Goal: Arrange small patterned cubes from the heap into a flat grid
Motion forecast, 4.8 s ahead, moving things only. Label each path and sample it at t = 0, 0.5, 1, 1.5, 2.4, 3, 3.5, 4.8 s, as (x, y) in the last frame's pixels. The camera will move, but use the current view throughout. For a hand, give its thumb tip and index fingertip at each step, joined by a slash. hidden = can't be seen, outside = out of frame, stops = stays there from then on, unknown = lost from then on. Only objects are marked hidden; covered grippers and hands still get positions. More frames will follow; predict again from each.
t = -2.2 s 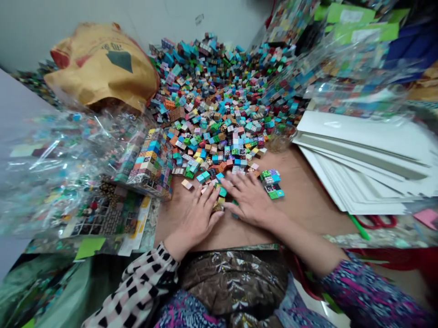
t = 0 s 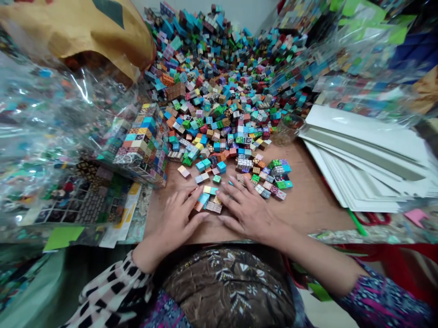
cluster of multicolored patterned cubes: (209, 200) (203, 200) (201, 203) (199, 201) (204, 204) (204, 202) (203, 203) (216, 205)
left hand: (206, 213)/(204, 188) (203, 208)/(202, 190) (203, 205)/(205, 193) (193, 198)/(189, 188) (193, 211)/(198, 194) (191, 210)/(198, 194) (193, 211)/(195, 199) (217, 218)/(218, 197)
right hand: (218, 217)/(214, 194) (207, 211)/(205, 189) (205, 210)/(204, 189) (205, 211)/(205, 189) (209, 216)/(203, 194) (208, 216)/(197, 203) (208, 216)/(198, 203) (240, 215)/(235, 200)

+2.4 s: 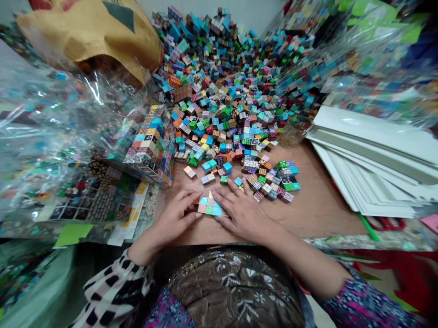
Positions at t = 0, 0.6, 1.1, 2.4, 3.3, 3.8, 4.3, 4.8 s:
cluster of multicolored patterned cubes: (209, 205) (210, 203) (209, 203) (222, 206) (218, 203) (214, 201) (215, 202) (217, 205)
white and blue cube strip: hidden hidden hidden (238, 192) (242, 203) (235, 202) (232, 204) (232, 205)
left hand: (200, 212)/(205, 194) (198, 210)/(204, 195) (200, 211)/(202, 199) (224, 219)/(224, 198) (222, 213)/(221, 197) (218, 210)/(216, 195) (219, 211)/(218, 195) (220, 214)/(219, 199)
right hand: (215, 216)/(209, 195) (214, 217)/(204, 203) (214, 217)/(204, 203) (247, 216)/(242, 202) (252, 205)/(233, 192) (242, 214)/(232, 185) (238, 214)/(230, 194) (239, 213)/(231, 193)

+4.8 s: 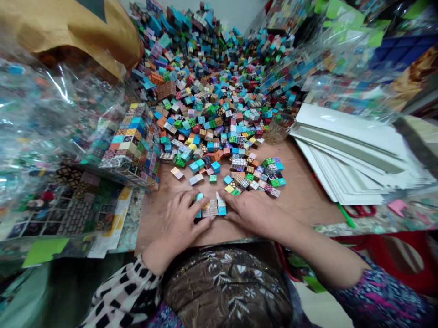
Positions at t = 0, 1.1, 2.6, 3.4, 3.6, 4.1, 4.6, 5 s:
green patterned cube: (213, 178) (213, 178) (211, 179) (211, 195) stops
blue cube: (216, 166) (216, 166) (216, 166) (216, 166) (214, 167) (218, 170) (218, 192) (218, 195)
left hand: (209, 216)/(208, 200) (214, 215)/(220, 208) (215, 217)/(212, 198) (216, 217)/(215, 198) (216, 216)/(216, 199) stops
right hand: (228, 213)/(220, 194) (241, 216)/(224, 196) (221, 179)/(220, 181) (225, 176)/(223, 179) (221, 168)/(216, 166) (221, 174)/(220, 170) (219, 194)/(222, 193) (234, 197)/(223, 190)

